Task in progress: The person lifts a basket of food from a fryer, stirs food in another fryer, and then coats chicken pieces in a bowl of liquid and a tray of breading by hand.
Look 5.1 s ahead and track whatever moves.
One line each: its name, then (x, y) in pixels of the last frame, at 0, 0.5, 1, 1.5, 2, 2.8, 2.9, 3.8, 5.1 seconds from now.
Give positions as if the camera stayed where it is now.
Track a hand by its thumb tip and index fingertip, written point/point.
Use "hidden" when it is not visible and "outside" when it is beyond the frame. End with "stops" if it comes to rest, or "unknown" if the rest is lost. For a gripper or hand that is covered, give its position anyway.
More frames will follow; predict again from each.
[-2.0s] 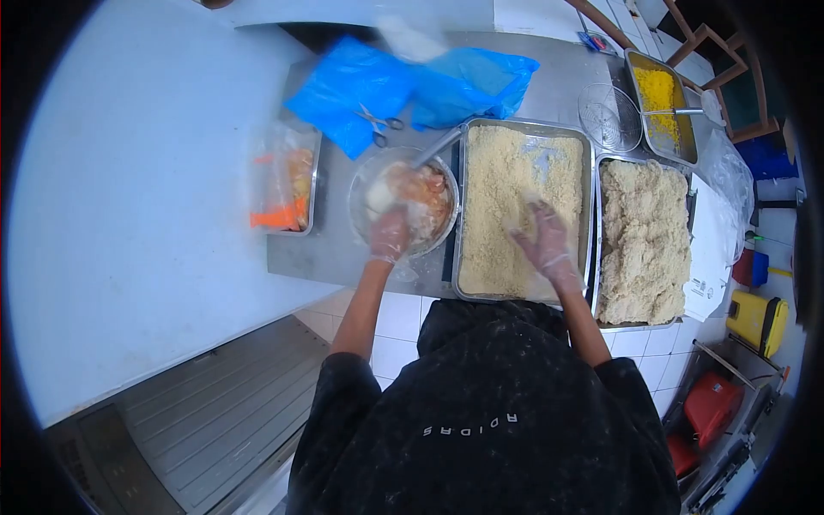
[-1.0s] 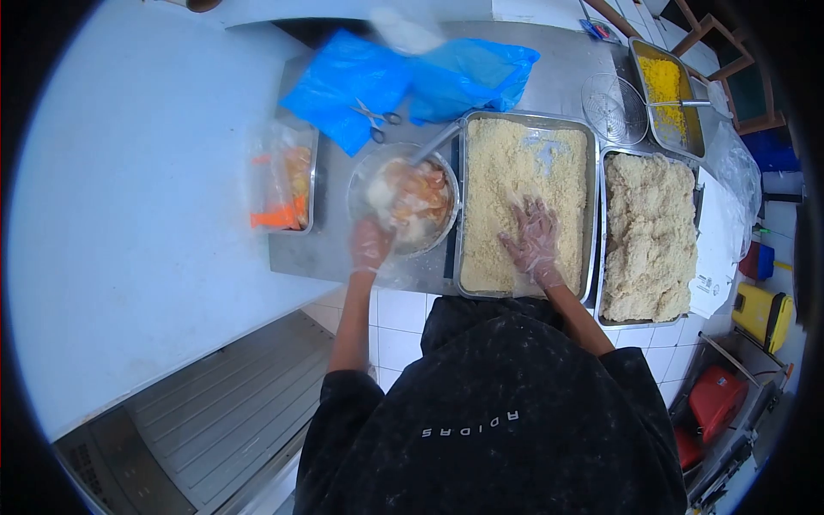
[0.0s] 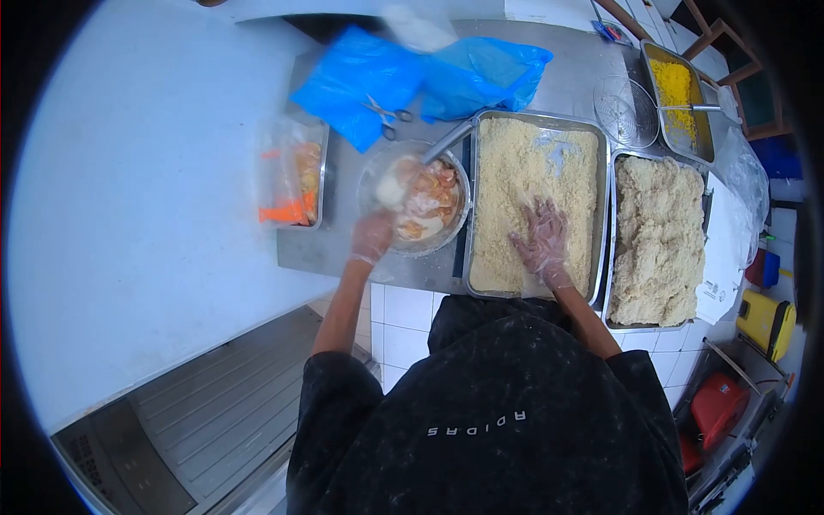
left hand: (389, 229)/(391, 219) (384, 229)/(380, 214) (395, 223)/(388, 222) (398, 225)/(388, 210) (414, 230)/(399, 227) (428, 233)/(423, 218) (434, 229)/(431, 215) (381, 231)/(364, 209) (401, 221)/(389, 204)

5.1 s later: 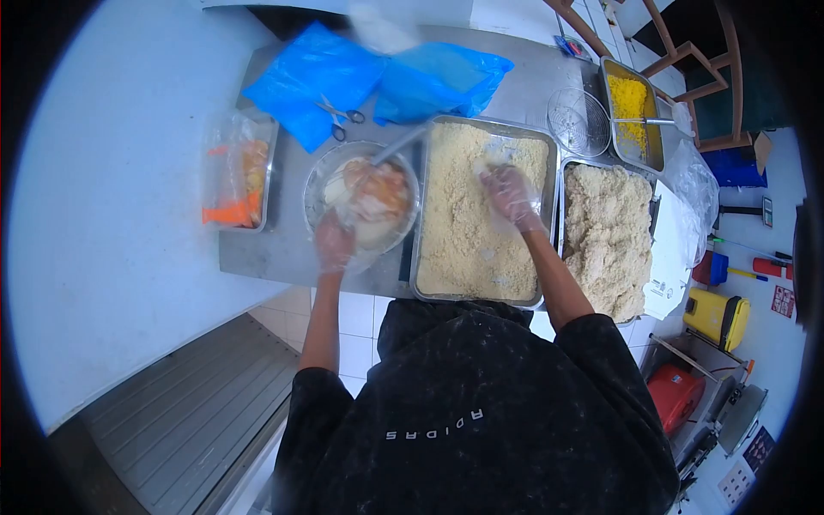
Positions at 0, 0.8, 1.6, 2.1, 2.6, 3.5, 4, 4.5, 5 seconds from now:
breaded chicken piece: (489, 173) hidden hidden hidden hidden (475, 213) (490, 204) hidden hidden
right hand: (484, 177)/(489, 172) (508, 232)/(514, 227) (447, 171)/(463, 145) (454, 182)/(468, 155) (459, 169)/(478, 146) (483, 221)/(473, 209) (508, 234)/(509, 207) (517, 233)/(514, 229) (522, 176)/(524, 179)

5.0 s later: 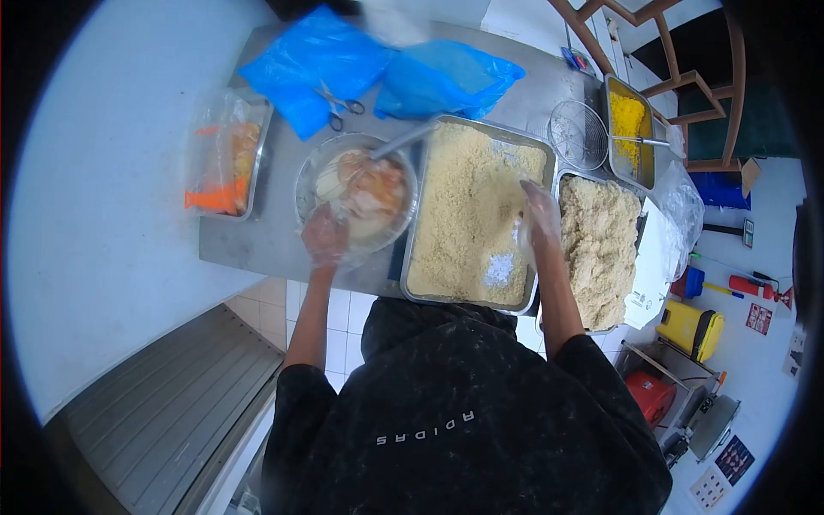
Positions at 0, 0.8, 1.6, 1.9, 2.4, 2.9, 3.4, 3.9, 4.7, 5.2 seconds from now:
breaded chicken piece: hidden (476, 159) (481, 181) (485, 171) (495, 157) (490, 188) (509, 213) (560, 266) (600, 307) (607, 300)
right hand: (522, 184)/(522, 187) (460, 156)/(480, 145) (478, 173)/(494, 152) (469, 152)/(495, 138) (486, 133)/(503, 134) (484, 192)/(482, 180) (506, 218)/(507, 217) (571, 283)/(580, 255) (606, 314)/(617, 300) (609, 275)/(629, 257)

